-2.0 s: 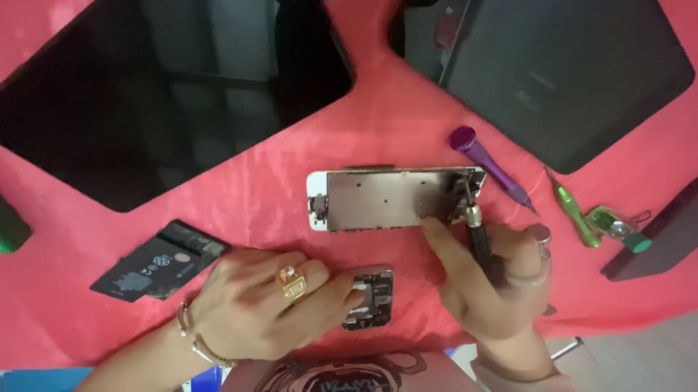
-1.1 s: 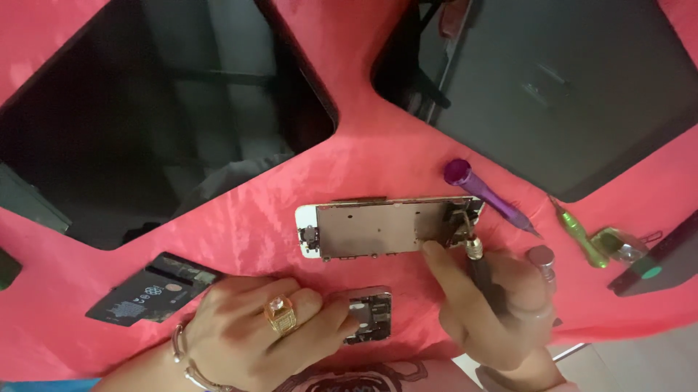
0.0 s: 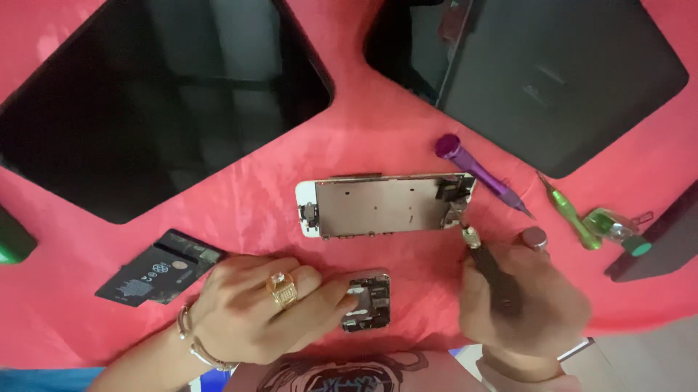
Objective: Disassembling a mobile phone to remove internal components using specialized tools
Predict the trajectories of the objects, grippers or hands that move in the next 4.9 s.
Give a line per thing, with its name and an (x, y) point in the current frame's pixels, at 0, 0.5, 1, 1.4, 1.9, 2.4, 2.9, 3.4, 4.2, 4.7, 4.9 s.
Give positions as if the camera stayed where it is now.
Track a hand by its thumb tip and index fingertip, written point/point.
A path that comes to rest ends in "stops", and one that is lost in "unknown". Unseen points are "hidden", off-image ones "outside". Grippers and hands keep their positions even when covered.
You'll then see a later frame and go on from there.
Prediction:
black precision screwdriver: (483, 259) (476, 270) (473, 266) (475, 269) (477, 278) (488, 300) (500, 304) (492, 291) stops
left hand: (349, 295)/(338, 291) (354, 298)/(345, 282) (354, 298)/(340, 282) (354, 306)/(335, 294) (354, 315)/(338, 302) (349, 328)/(351, 316) (407, 284)/(428, 291) (403, 261)/(421, 275) (413, 278)/(414, 281) (415, 280)/(415, 278) (414, 273)/(410, 274)
right hand: (476, 267)/(499, 266) (472, 266)/(484, 262) (483, 264)/(481, 258) (487, 265)/(482, 260) (482, 276)/(480, 268) (490, 298)/(489, 285) (508, 315)/(501, 286) (500, 286)/(495, 276) (499, 298)/(490, 277) (495, 288)/(492, 275) (498, 295)/(492, 280)

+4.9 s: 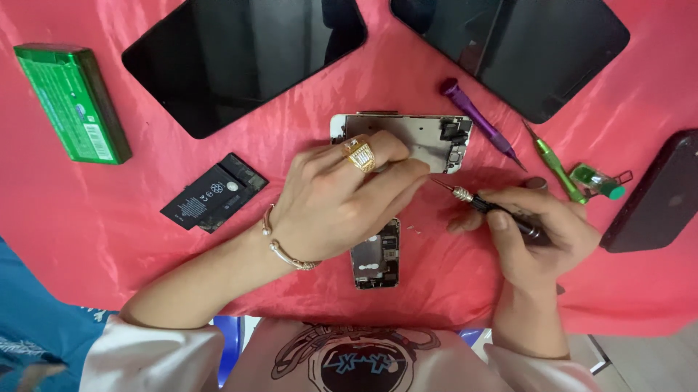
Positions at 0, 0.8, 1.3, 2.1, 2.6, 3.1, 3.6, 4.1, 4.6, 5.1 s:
black precision screwdriver: (485, 207) (495, 212) (501, 347) outside outside outside outside outside outside (451, 382)
left hand: (421, 166)/(418, 166) (391, 171)/(393, 159) (428, 371)/(419, 362) outside outside outside outside outside outside outside
right hand: (492, 205)/(488, 198) (502, 208)/(494, 201) (513, 352)/(501, 330) outside outside outside outside outside outside (452, 385)/(447, 362)

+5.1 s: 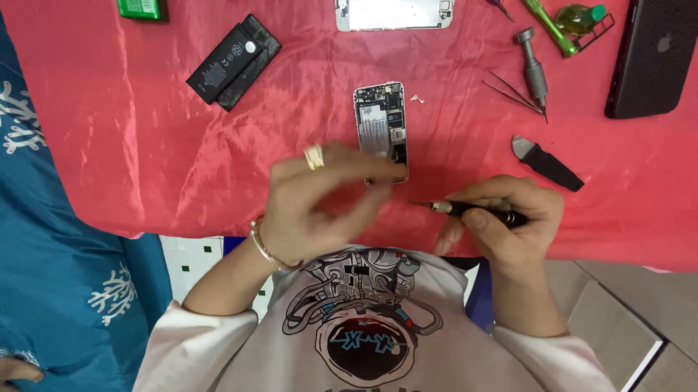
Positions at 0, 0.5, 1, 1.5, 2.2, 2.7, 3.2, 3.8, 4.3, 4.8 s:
black precision screwdriver: (467, 210) (448, 177) (441, 152) (463, 158) (455, 168) (455, 163) (453, 164) (422, 151) (385, 137) (382, 137)
opened phone body with exposed logic board: (381, 132) (380, 133) (381, 133) (384, 156) (349, 139) (345, 129) (334, 134) (334, 144) (329, 154) (334, 154)
left hand: (389, 182)/(399, 173) (357, 109)/(351, 80) (390, 209)/(374, 117) (385, 210)/(375, 142) (345, 164)/(347, 163) (351, 169)/(308, 108) (318, 174)/(298, 124) (342, 168)/(338, 126) (334, 162)/(333, 106) (331, 161)/(335, 107)
right hand: (468, 209)/(460, 194) (447, 175)/(440, 169) (439, 149)/(434, 144) (463, 157)/(459, 150) (453, 164)/(447, 159) (453, 160)/(451, 156) (453, 161)/(446, 155) (412, 153)/(415, 142) (376, 139)/(379, 128) (373, 137)/(374, 127)

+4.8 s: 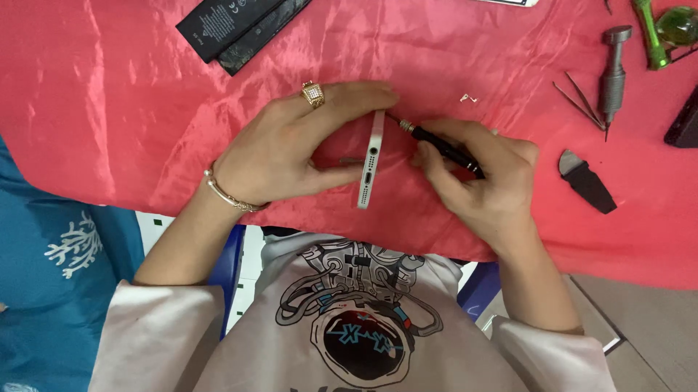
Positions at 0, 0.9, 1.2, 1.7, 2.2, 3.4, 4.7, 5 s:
black precision screwdriver: (436, 144) (405, 131) hidden hidden hidden hidden hidden hidden
left hand: (371, 167)/(389, 101) (366, 168)/(391, 101) (369, 171)/(384, 104) (373, 173)/(383, 108) (378, 171)/(385, 99) (381, 160)/(390, 101) stops
right hand: (425, 142)/(428, 129) (398, 140)/(417, 134) (411, 138)/(425, 116) (449, 119)/(439, 133) (451, 129)/(432, 131) (444, 103)/(436, 140) unknown

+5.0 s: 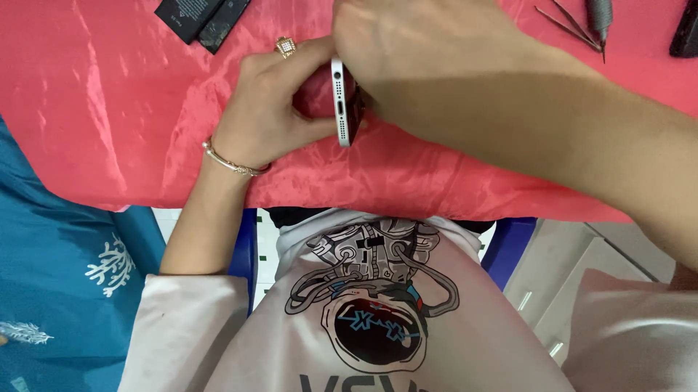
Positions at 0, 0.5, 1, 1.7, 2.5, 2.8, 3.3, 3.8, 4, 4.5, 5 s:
black precision screwdriver: hidden hidden hidden (424, 77) (419, 88) (420, 90) (439, 80) (462, 75) (467, 73) (478, 69) (509, 55)
opened phone body with exposed logic board: (345, 102) (344, 103) (341, 103) (336, 103) (327, 106) (330, 107) (322, 88) (307, 79) (304, 81) (325, 80) (347, 71)
left hand: (355, 110)/(349, 49) (355, 109)/(347, 55) (350, 116)/(346, 48) (354, 120)/(347, 43) (358, 106)/(349, 38) (355, 103)/(349, 40) (352, 103)/(335, 30) (340, 103)/(281, 19) (327, 112)/(271, 31) (320, 101)/(283, 36) (360, 80)/(342, 31)
right hand: (398, 32)/(398, 46) (380, 54)/(382, 68) (390, 71)/(398, 59) (415, 89)/(413, 72) (409, 93)/(415, 76) (411, 95)/(418, 79) (430, 78)/(437, 67) (451, 77)/(458, 65) (458, 73)/(463, 61) (468, 65)/(475, 60) (499, 54)/(507, 45)

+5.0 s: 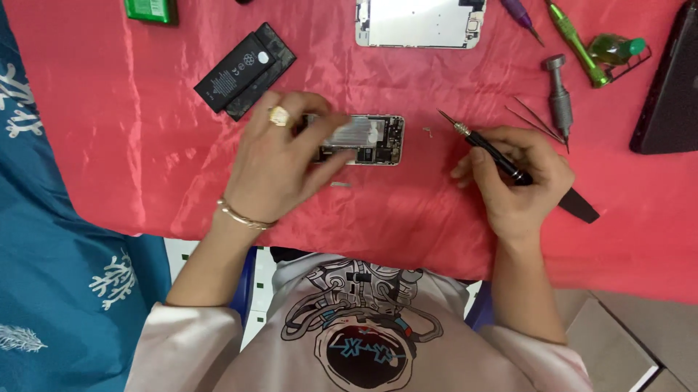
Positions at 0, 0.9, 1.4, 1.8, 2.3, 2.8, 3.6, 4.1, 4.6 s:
black precision screwdriver: (484, 146) (502, 149) (490, 145) (488, 147) (488, 146) (481, 160) (479, 147) (483, 143) (455, 167)
tiny silver metal bracket: (428, 132) (403, 129) (389, 127) (394, 126) (391, 121) hidden hidden hidden (389, 80)
left hand: (359, 155)/(347, 117) (411, 134)/(409, 127) (386, 124)/(383, 121) (391, 127)/(393, 122) (381, 125)/(388, 118) (381, 137)/(391, 130) (392, 148)/(388, 145) (392, 88)/(393, 82) (402, 144)/(400, 129)
right hand: (477, 144)/(483, 138) (493, 145)/(499, 140) (482, 144)/(490, 139) (480, 145)/(488, 139) (480, 144)/(490, 139) (473, 157)/(483, 153) (467, 143)/(481, 138) (473, 140)/(487, 137) (442, 166)/(452, 159)

